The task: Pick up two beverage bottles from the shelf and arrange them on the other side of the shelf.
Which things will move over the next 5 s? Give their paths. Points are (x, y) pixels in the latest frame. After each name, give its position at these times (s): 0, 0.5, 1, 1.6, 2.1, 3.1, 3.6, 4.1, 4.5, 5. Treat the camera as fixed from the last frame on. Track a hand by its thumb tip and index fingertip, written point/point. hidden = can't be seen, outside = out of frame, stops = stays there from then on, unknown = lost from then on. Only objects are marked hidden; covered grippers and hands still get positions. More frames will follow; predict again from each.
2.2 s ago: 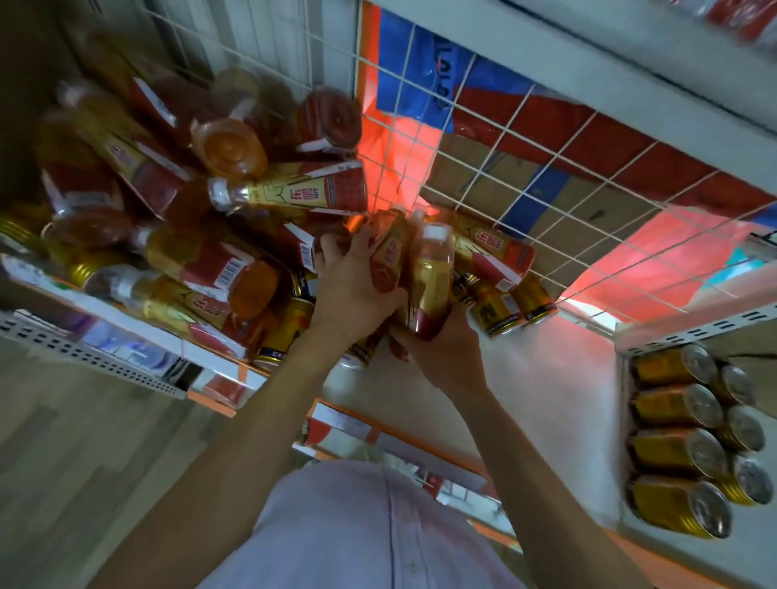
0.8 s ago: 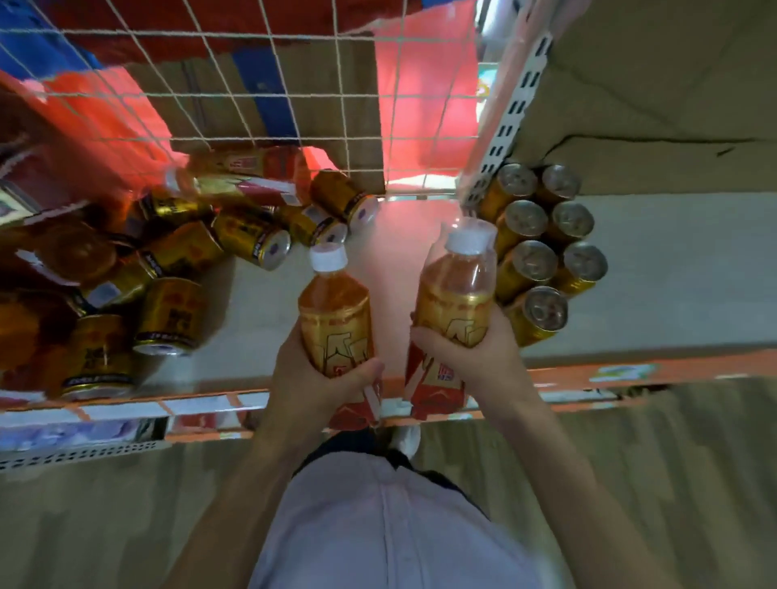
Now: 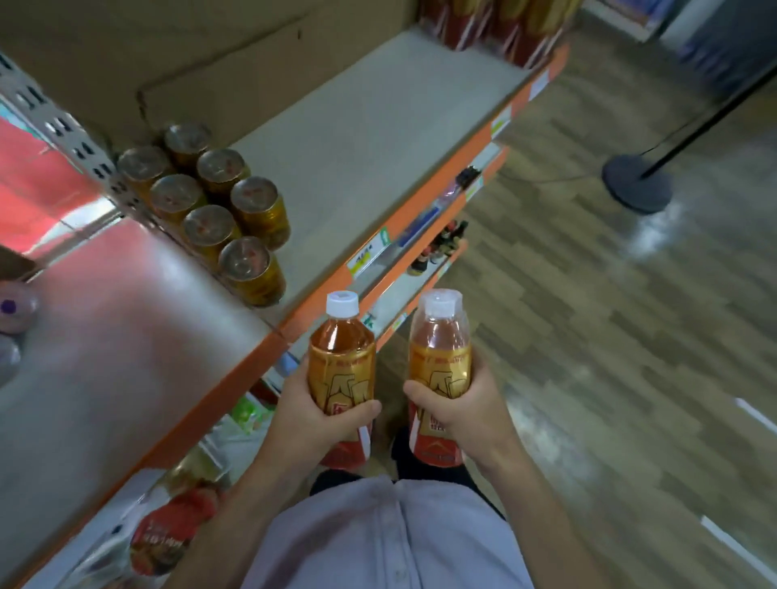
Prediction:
amber drink bottle with white cap: (342, 383) (529, 229) (539, 106) (511, 11) (510, 28) (508, 28) (509, 19) (526, 18) (533, 14) (534, 15)
amber drink bottle with clear cup lid: (439, 379) (601, 256) (609, 131) (530, 26) (499, 15) outside stops
left hand: (388, 410)/(353, 359) (557, 254)/(516, 225) (553, 112)/(524, 112) (527, 37)/(488, 26) (520, 57)/(485, 39) (516, 57)/(482, 34) (515, 55)/(489, 22) (533, 52)/(509, 37) (538, 47)/(508, 38) (539, 46)/(507, 38)
right hand: (401, 386)/(433, 350) (572, 267)/(579, 243) (579, 139)/(599, 126) (523, 55)/(531, 11) (504, 45)/(509, 25) (505, 29)/(511, 16) (507, 24)/(512, 16) (544, 71)/(543, 47) (557, 77)/(551, 56) (557, 80)/(547, 56)

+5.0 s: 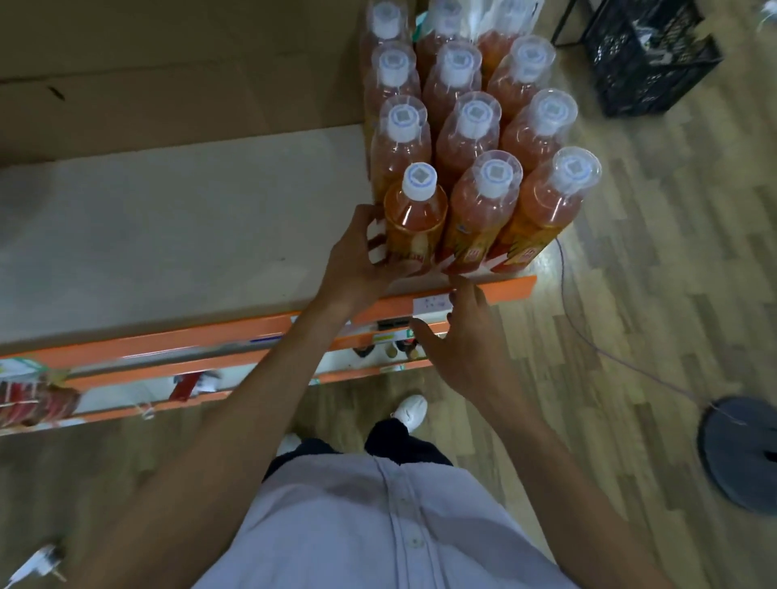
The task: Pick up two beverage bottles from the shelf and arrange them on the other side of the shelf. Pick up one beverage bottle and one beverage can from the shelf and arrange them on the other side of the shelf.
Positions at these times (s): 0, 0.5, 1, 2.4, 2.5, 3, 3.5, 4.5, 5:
amber drink bottle with white cap: (414, 221) (424, 235) stops
left hand: (419, 264)/(386, 224) (251, 398)/(228, 341) outside outside outside outside outside outside outside
right hand: (418, 326)/(447, 280) (305, 380)/(327, 318) (57, 560)/(73, 474) outside outside outside outside outside outside

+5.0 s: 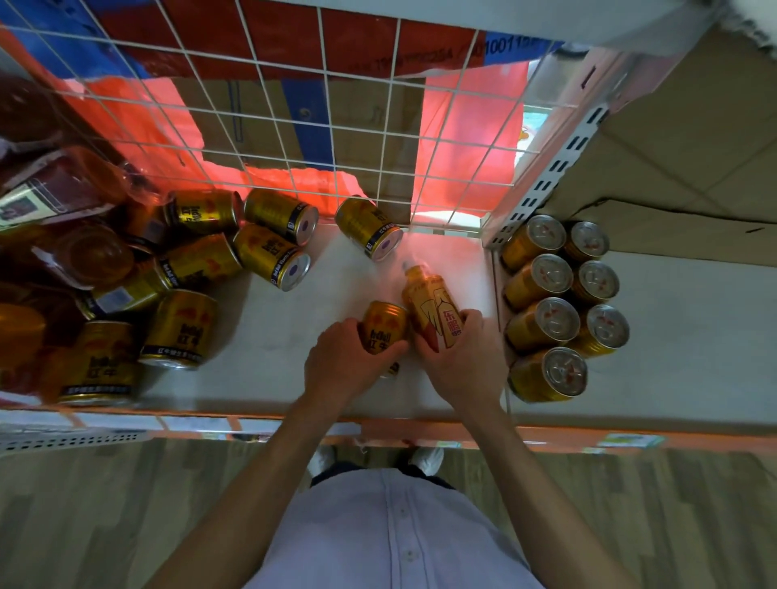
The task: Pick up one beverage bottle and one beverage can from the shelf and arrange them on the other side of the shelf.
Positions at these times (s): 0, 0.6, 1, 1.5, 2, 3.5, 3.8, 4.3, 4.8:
amber drink bottle with clear cup lid: (431, 306) (426, 302) (465, 333) (702, 476) outside (712, 411) (746, 381) outside outside
gold Red Bull can: (384, 334) (389, 334) (382, 365) (573, 451) (631, 433) (589, 375) stops
left hand: (410, 341)/(368, 335) (411, 345)/(372, 335) (417, 385)/(373, 372) (654, 507)/(595, 439) (722, 486)/(670, 402) (642, 409)/(603, 362) (696, 413)/(687, 365) outside outside
right hand: (410, 330)/(459, 321) (408, 329)/(454, 311) (429, 364)/(489, 338) (647, 492)/(701, 473) (726, 491)/(774, 475) (656, 422)/(698, 418) (690, 406)/(722, 390) outside outside

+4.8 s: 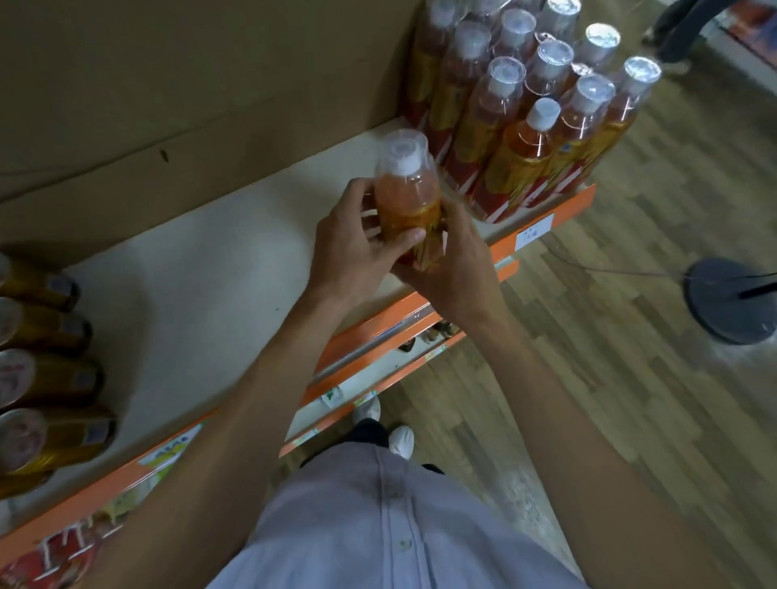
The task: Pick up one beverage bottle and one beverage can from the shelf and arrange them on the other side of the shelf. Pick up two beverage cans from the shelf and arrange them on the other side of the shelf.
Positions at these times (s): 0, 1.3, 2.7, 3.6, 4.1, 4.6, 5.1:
amber drink bottle with clear cup lid: (408, 203) (391, 131) (391, 106) stops
left hand: (424, 233)/(389, 187) (407, 163)/(374, 139) (378, 220)/(356, 188) outside outside outside outside
right hand: (386, 266)/(431, 204) (419, 217)/(427, 180) (393, 266)/(389, 220) outside outside outside outside

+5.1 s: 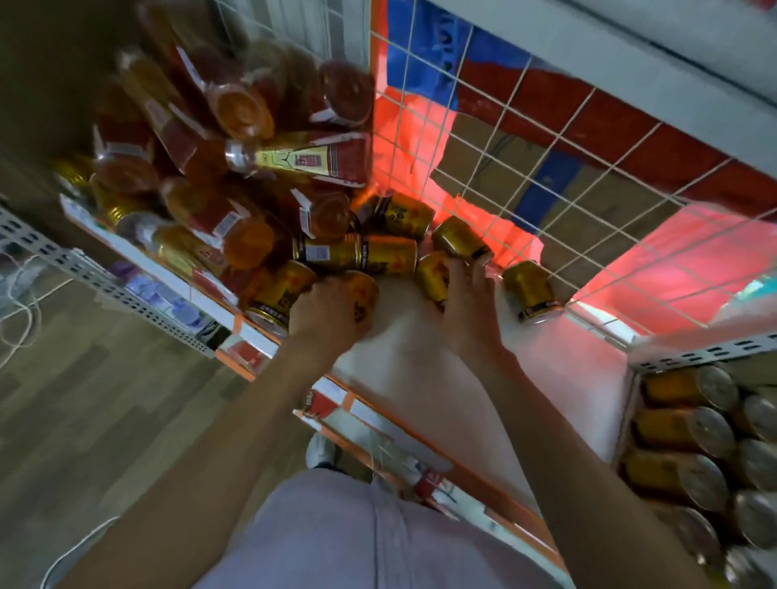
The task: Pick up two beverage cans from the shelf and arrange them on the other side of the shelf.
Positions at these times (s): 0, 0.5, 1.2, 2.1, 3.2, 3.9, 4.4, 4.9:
gold Red Bull can: (352, 301) (388, 352) (506, 472) outside outside outside outside outside
gold Red Bull can: (438, 278) (439, 372) (595, 516) outside outside (772, 441) outside outside
left hand: (370, 321)/(332, 293) (400, 374)/(369, 347) (535, 534)/(521, 447) outside outside outside outside outside
right hand: (428, 305)/(446, 260) (410, 393)/(449, 370) (545, 513)/(606, 506) outside outside (747, 465)/outside outside outside

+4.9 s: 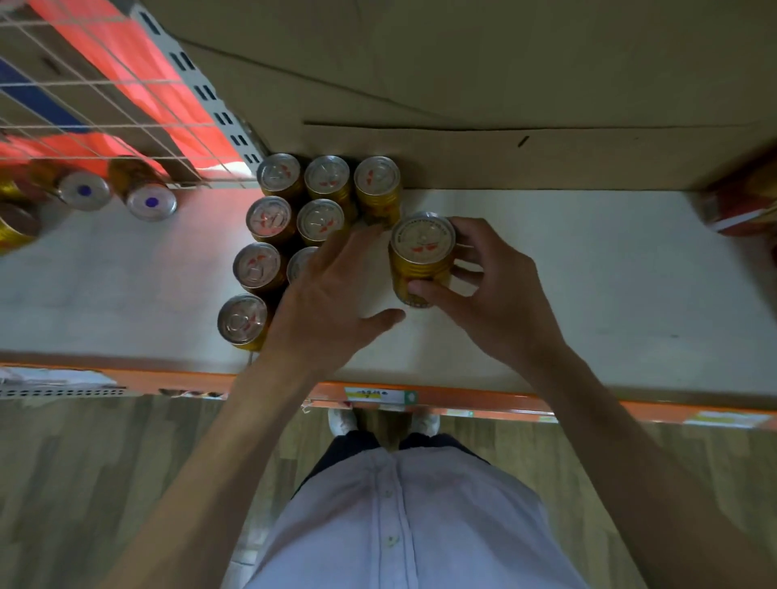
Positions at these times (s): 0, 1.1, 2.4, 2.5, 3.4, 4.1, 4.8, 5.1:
gold Red Bull can: (421, 259) (375, 232) (360, 231) stops
gold Red Bull can: (15, 226) (15, 226) (15, 226) (15, 226) (107, 277) (150, 301) (126, 333) (118, 389)
gold Red Bull can: (70, 185) (70, 185) (70, 185) (70, 185) (70, 185) (78, 256) (94, 323) (75, 374)
left hand: (406, 317)/(381, 230) (351, 318)/(337, 263) outside outside outside (48, 287)/(38, 214) (71, 322)/(59, 328) (34, 400)/(71, 348)
right hand: (411, 286)/(433, 228) (363, 265)/(394, 211) (14, 245)/(30, 205) outside (94, 282)/(70, 247) (101, 311)/(150, 307) (63, 340)/(107, 331) (21, 407)/(96, 376)

